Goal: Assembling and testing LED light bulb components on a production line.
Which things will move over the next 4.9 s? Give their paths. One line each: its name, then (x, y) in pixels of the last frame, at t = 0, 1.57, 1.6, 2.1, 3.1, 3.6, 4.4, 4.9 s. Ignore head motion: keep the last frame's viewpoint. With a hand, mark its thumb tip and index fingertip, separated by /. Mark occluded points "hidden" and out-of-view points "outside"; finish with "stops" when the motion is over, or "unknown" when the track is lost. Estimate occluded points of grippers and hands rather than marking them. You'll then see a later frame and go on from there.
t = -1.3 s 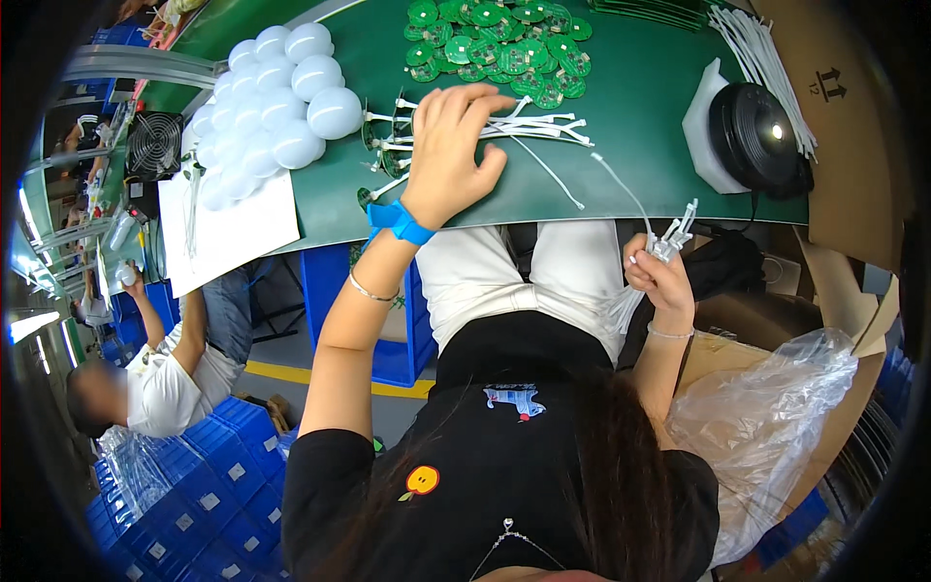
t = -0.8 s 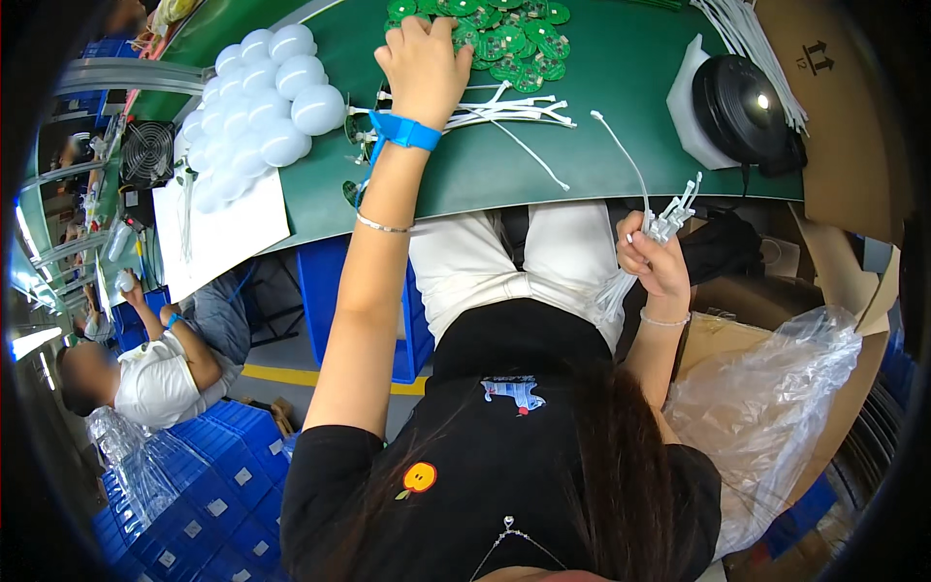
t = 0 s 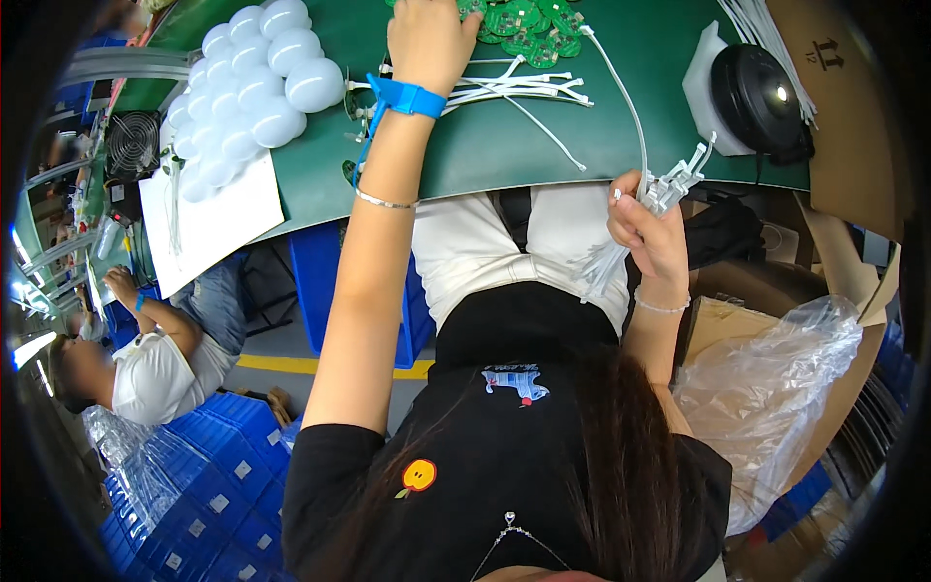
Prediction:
bundle of white connector cables: (650, 207) (569, 250) (570, 249) (571, 240) (567, 228) (752, 231) (640, 220) (698, 216)
round green circuit board: hidden (531, 194) (531, 194) hidden hidden (384, 131) stops
white connector cable: hidden hidden hidden hidden (523, 248) (465, 123) (456, 125) (456, 125)
white connector cable: hidden hidden hidden hidden hidden hidden (561, 167) (551, 255)
left hand: (476, 12)/outside (516, 207)/(516, 188) (516, 206)/(517, 188) (523, 210)/(525, 187) (510, 224)/(515, 207) (395, 132)/(385, 130) (530, 166)/(530, 146) (480, 245)/(466, 244)
right hand: (619, 198)/(611, 200) (543, 229)/(550, 203) (544, 228)/(550, 203) (542, 209)/(553, 197) (559, 231)/(544, 211) (773, 198)/(754, 180) (612, 213)/(596, 214) (687, 185)/(662, 196)

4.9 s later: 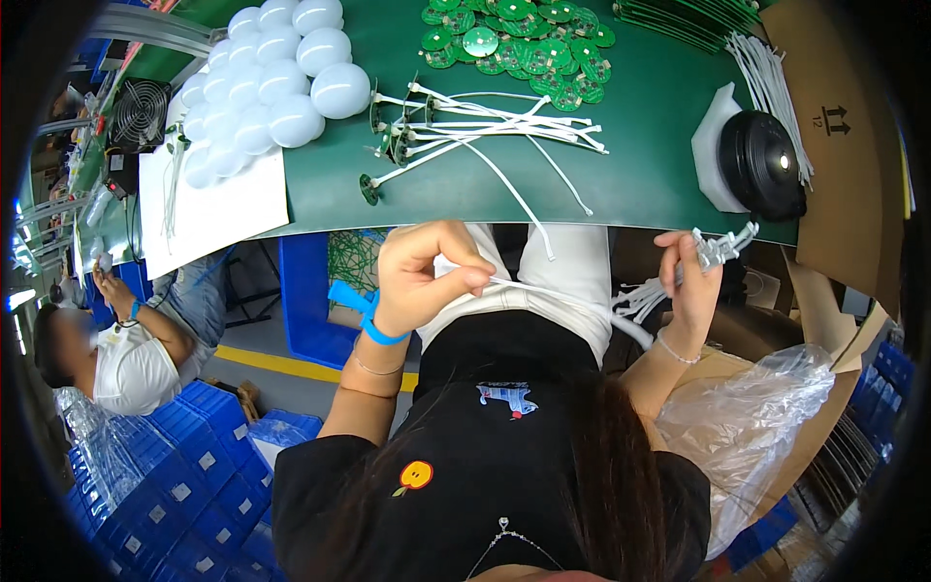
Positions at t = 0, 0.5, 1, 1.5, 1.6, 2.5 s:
bundle of white connector cables: (689, 265) (658, 295) (648, 279) (615, 290) (618, 287) (597, 292)
white connector cable: (557, 294) (637, 310) (629, 279) (586, 270) (589, 270) (563, 246)
round green circuit board: (480, 41) (480, 41) (495, 37) (539, 229) (532, 228) (545, 242)
left hand: (491, 277)/(478, 274) (530, 97)/(530, 79) (496, 48)/(495, 39) (544, 240)/(548, 219) (536, 238)/(540, 218) (540, 250)/(546, 229)
right hand: (683, 236)/(658, 243) (628, 273)/(606, 273) (629, 251)/(608, 245) (594, 266)/(560, 254) (594, 269)/(561, 262) (559, 250)/(568, 231)

